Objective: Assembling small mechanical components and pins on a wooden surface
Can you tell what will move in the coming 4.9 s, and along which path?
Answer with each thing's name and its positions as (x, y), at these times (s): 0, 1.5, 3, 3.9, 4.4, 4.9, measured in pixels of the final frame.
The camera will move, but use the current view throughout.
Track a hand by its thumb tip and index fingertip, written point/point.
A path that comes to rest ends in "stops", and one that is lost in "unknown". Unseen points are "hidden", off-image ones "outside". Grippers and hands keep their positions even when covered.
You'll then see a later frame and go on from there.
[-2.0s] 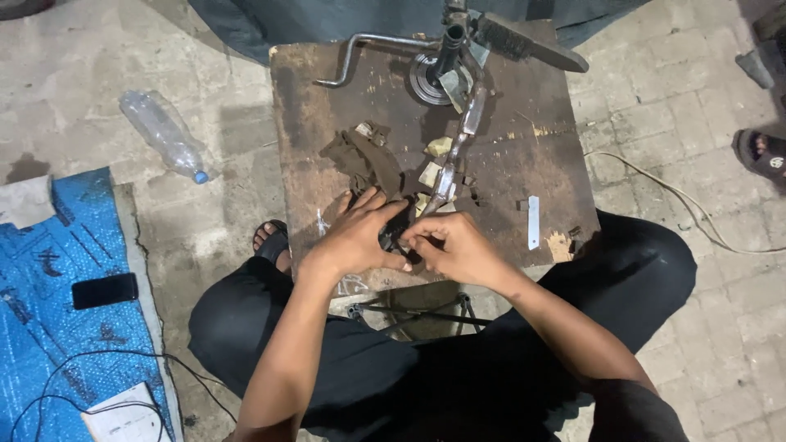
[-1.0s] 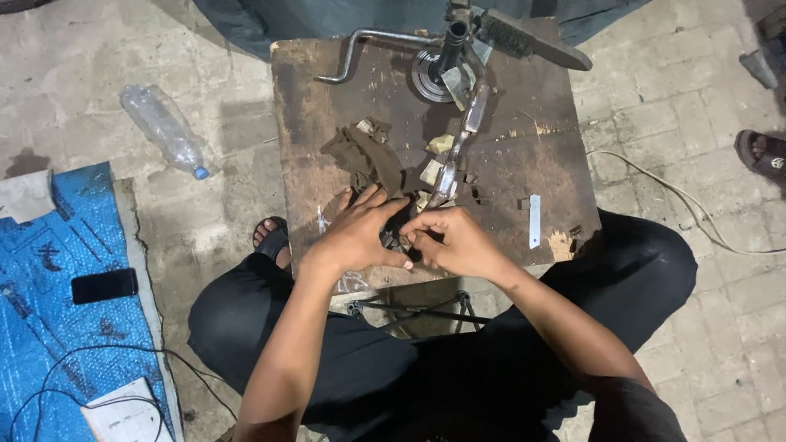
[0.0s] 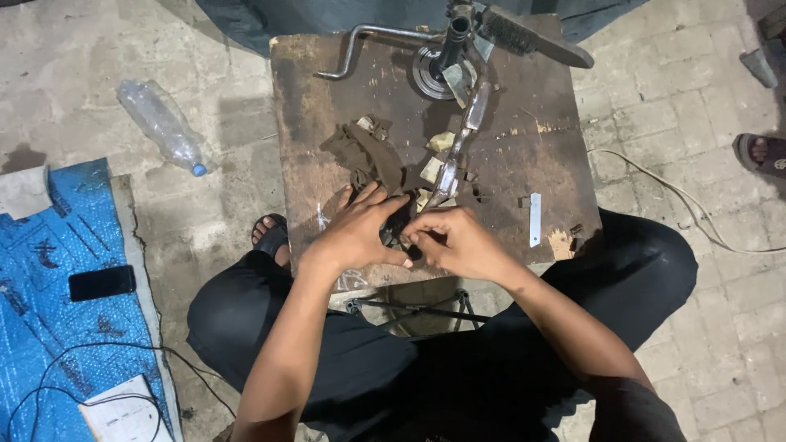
small thin metal pin: (404, 238) (409, 234) (410, 239) (411, 236) (410, 236) (392, 225)
left hand: (404, 263)/(405, 199) (407, 264)/(405, 199) (407, 263)/(406, 199) (406, 262)/(404, 199) (404, 258)/(402, 197) (388, 250)/(384, 189)
right hand: (419, 236)/(407, 236) (418, 235)/(411, 232) (420, 238)/(417, 240) (419, 236)/(413, 235) (419, 238)/(414, 234) (400, 222)/(396, 220)

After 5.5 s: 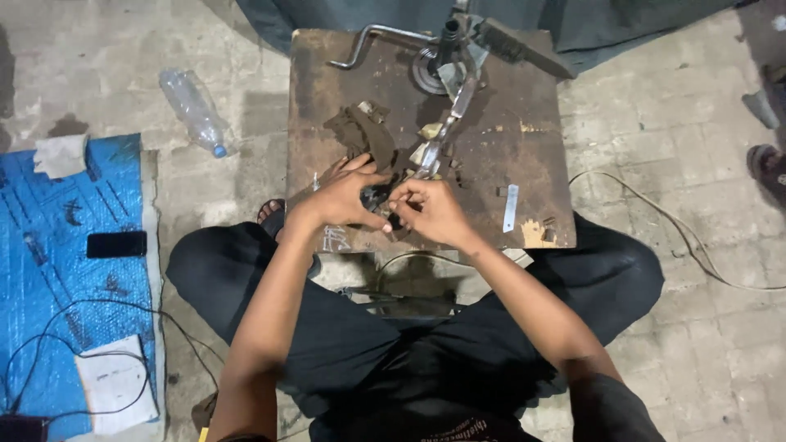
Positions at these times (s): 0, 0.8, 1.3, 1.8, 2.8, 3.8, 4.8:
small thin metal pin: (387, 204) (390, 189) (415, 243) (420, 271) (406, 253) (405, 247) (401, 255)
left hand: (390, 232)/(389, 179) (391, 221)/(383, 173) (415, 275)/(416, 215) (427, 301)/(425, 234) (414, 286)/(407, 216) (407, 284)/(396, 219) (406, 280)/(401, 212)
right hand: (397, 205)/(394, 201) (400, 192)/(394, 188) (423, 245)/(422, 245) (430, 272)/(425, 270) (418, 255)/(411, 251) (417, 251)/(407, 244) (413, 264)/(403, 255)

